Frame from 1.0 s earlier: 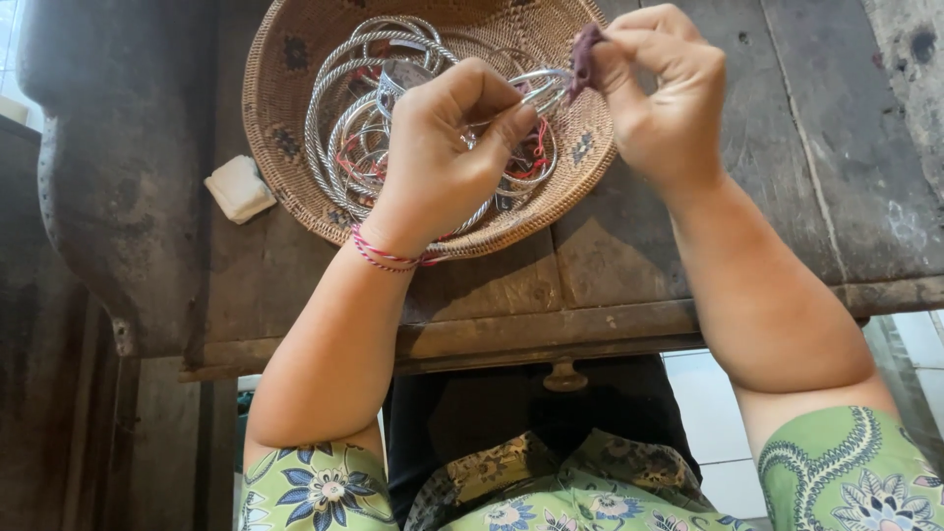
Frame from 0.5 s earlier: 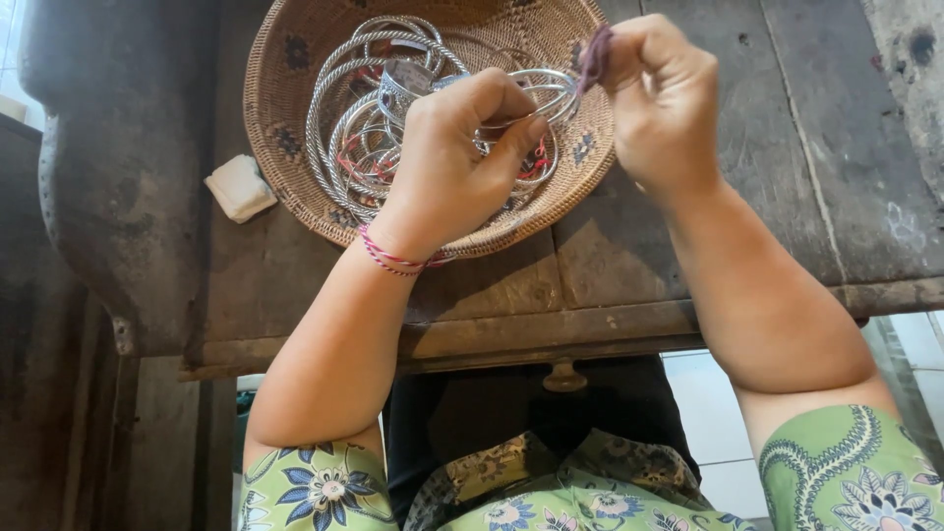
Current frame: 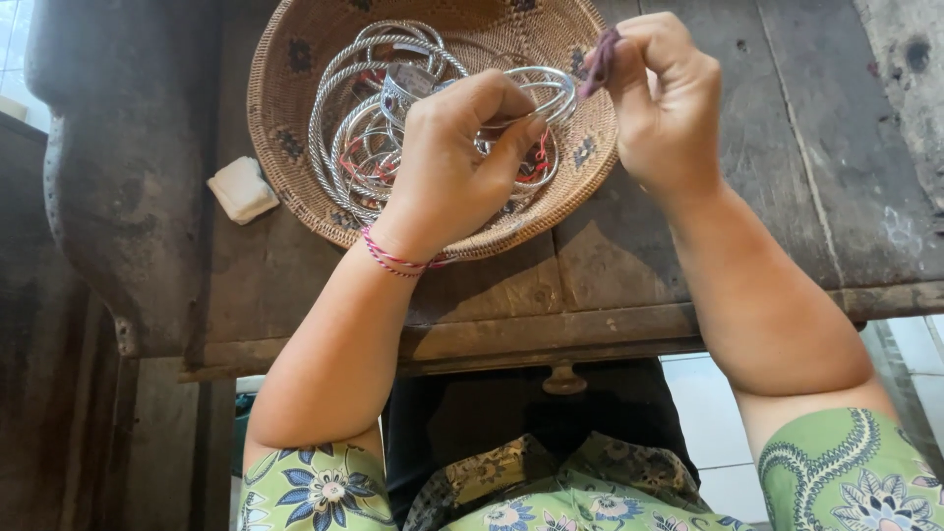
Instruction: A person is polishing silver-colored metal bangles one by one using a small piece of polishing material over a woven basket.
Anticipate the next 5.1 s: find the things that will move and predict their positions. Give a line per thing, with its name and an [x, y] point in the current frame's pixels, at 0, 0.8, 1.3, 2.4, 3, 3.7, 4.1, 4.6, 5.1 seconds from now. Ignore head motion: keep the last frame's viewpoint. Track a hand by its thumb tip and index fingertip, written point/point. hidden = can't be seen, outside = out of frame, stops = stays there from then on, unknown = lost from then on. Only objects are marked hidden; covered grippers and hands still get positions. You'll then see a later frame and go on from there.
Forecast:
thin silver multi-ring bangle: [533, 97] [518, 93] [514, 89] [532, 93] [527, 87] [524, 88] [522, 93] [521, 102] [515, 100]
small purple polishing cloth: [600, 62] [552, 109] [549, 110] [566, 108] [552, 95] [546, 92] [550, 99] [551, 102] [542, 103]
left hand: [535, 123]/[521, 133] [535, 119]/[520, 133] [530, 116]/[524, 129] [540, 130]/[526, 135] [528, 110]/[517, 120] [531, 110]/[514, 124] [526, 117]/[519, 115] [522, 113]/[517, 110] [515, 114]/[508, 109]
right hand: [616, 41]/[590, 66] [561, 100]/[543, 92] [557, 98]/[535, 83] [576, 85]/[566, 100] [563, 100]/[551, 57] [549, 107]/[550, 70] [556, 90]/[542, 65] [550, 114]/[550, 107] [544, 114]/[544, 98]

